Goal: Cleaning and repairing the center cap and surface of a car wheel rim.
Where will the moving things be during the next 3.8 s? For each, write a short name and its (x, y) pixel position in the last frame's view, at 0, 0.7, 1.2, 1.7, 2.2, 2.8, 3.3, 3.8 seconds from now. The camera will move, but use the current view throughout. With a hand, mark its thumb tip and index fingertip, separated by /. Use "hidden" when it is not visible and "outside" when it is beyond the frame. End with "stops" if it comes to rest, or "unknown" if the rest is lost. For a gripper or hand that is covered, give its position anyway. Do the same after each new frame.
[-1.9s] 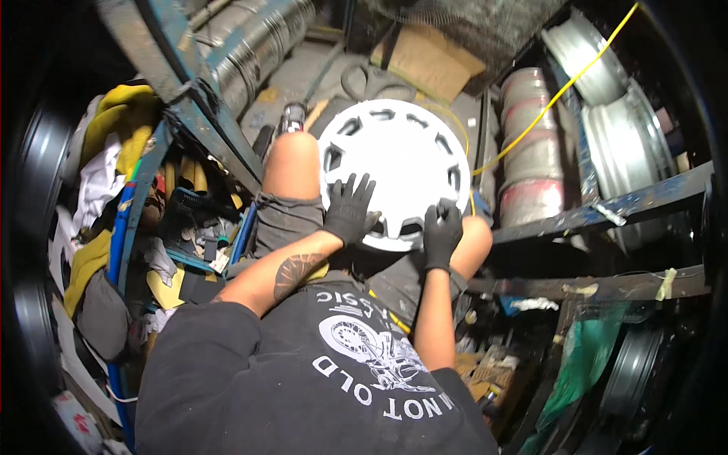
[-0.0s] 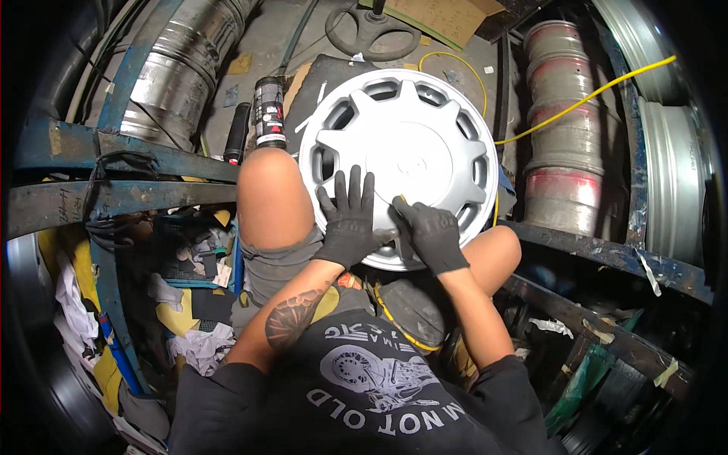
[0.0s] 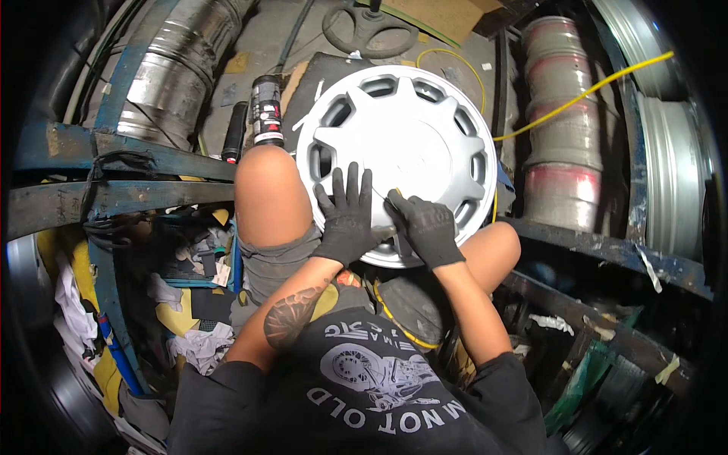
yellow and grey sanding pad: (397, 195) (407, 180) (432, 151) (399, 181) (408, 192) (420, 189) (438, 206) (489, 217)
left hand: (392, 234)/(366, 174) (370, 213)/(348, 156) (360, 203)/(342, 147) (366, 216)/(350, 163) (373, 232)/(354, 175) (380, 237)/(358, 179) (389, 261)/(384, 210) (403, 152)/(391, 111)
right hand: (402, 217)/(395, 199) (414, 188)/(417, 179) (430, 170)/(433, 150) (401, 193)/(410, 172) (405, 209)/(417, 186) (417, 207)/(427, 184) (438, 226)/(444, 199) (492, 227)/(491, 210)

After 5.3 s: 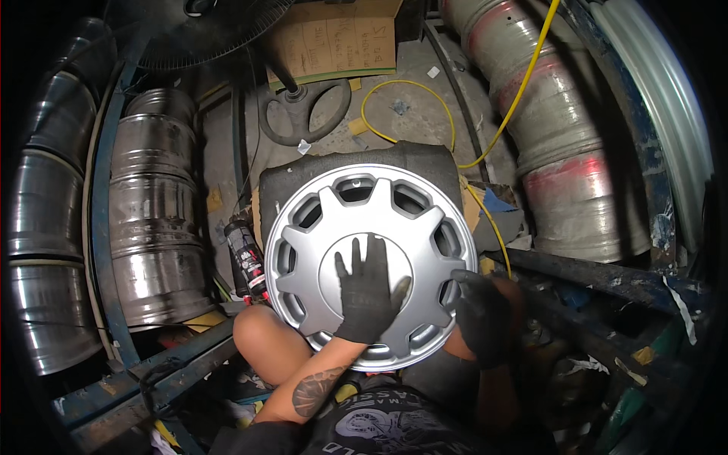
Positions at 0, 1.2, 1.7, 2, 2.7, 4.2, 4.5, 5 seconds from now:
yellow and grey sanding pad: hidden (375, 247) (386, 251) (392, 234) hidden (392, 259) (353, 268) (408, 295)
left hand: (405, 281)/(381, 243) (324, 238)/(320, 217) (341, 236)/(323, 216) (339, 236)/(321, 215) (363, 236)/(327, 209) (356, 295)/(316, 274) (351, 303)/(314, 280) (354, 310)/(314, 283)
right hand: (451, 303)/(460, 285) (388, 251)/(387, 240) (402, 252)/(385, 237) (407, 250)/(397, 236) (404, 207)/(400, 192) (386, 266)/(370, 238) (362, 282)/(342, 254) (402, 301)/(390, 282)

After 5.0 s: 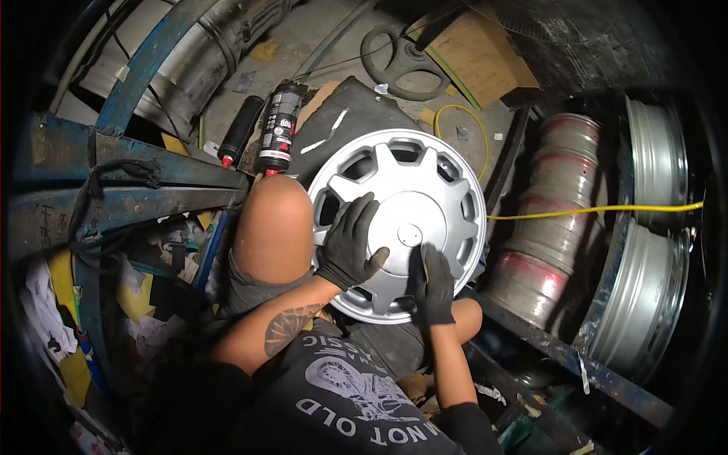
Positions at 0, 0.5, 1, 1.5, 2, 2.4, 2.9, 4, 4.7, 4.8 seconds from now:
yellow and grey sanding pad: (424, 266) (364, 245) (282, 301) hidden hidden hidden hidden hidden hidden hidden
black polish bottle with red nozzle: (281, 126) (281, 126) (281, 126) (281, 126) (323, 134) (321, 49) (445, 217) (431, 221) (395, 198) (382, 199)
left hand: (386, 250)/(371, 203) (359, 214)/(366, 222) (266, 272)/(281, 278) (213, 229)/(221, 237) (285, 121)/(284, 136) (290, 57)/(309, 44) (389, 168)/(409, 150) (363, 155)/(396, 146) (334, 151)/(366, 135) (319, 148)/(356, 135)
right hand: (413, 268)/(419, 247) (369, 255)/(363, 246) (396, 263)/(415, 234) (365, 287)/(387, 257) (347, 286)/(362, 254) (347, 284)/(367, 254) (389, 278)/(391, 247) (380, 296)/(381, 257) (391, 273)/(415, 251) (397, 268)/(422, 246)

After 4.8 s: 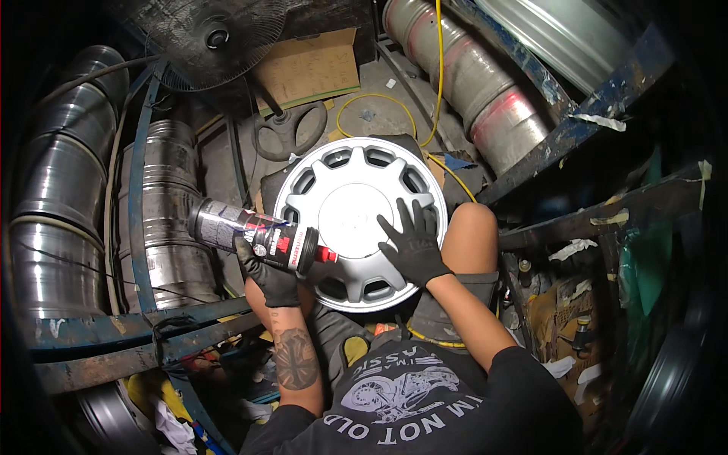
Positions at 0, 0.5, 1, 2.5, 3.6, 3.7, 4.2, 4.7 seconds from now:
black polish bottle with red nozzle: (256, 237) (247, 242) (252, 246) (255, 238) (216, 244) (230, 247) (247, 242) (246, 252)
left hand: (237, 244)/(251, 218) (225, 253)/(239, 226) (229, 252)/(245, 227) (239, 241)/(255, 220) (207, 239)/(219, 230) (227, 236)/(229, 232) (250, 252)/(240, 241) (385, 291)/(389, 288)
right hand: (383, 250)/(378, 220) (385, 255)/(381, 227) (389, 258)/(380, 232) (349, 253)/(345, 222) (368, 208)/(368, 182) (365, 209)/(367, 182) (432, 177)/(445, 150) (420, 333)/(417, 305)

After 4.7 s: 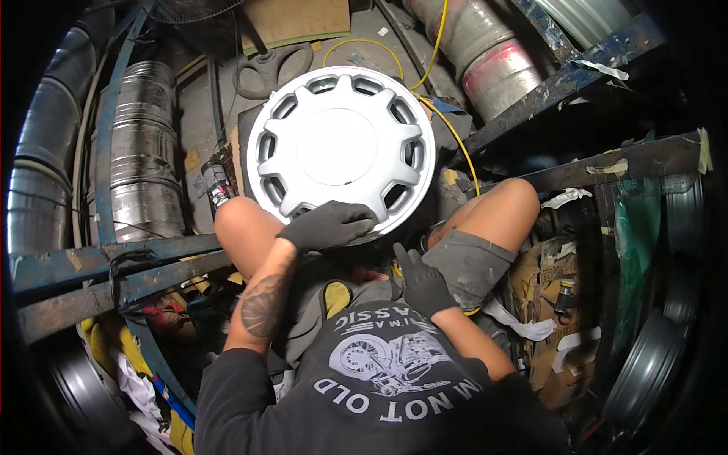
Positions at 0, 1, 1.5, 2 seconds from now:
red air polisher with yellow hose: (373, 274) (415, 264) (446, 213) (467, 179)
left hand: (367, 221)/(370, 221) (420, 269)/(431, 276) (442, 249)/(469, 251) (466, 234)/(471, 247)
right hand: (400, 277)/(398, 245) (485, 387)/(500, 348) (460, 236)/(413, 211) (465, 177)/(448, 172)

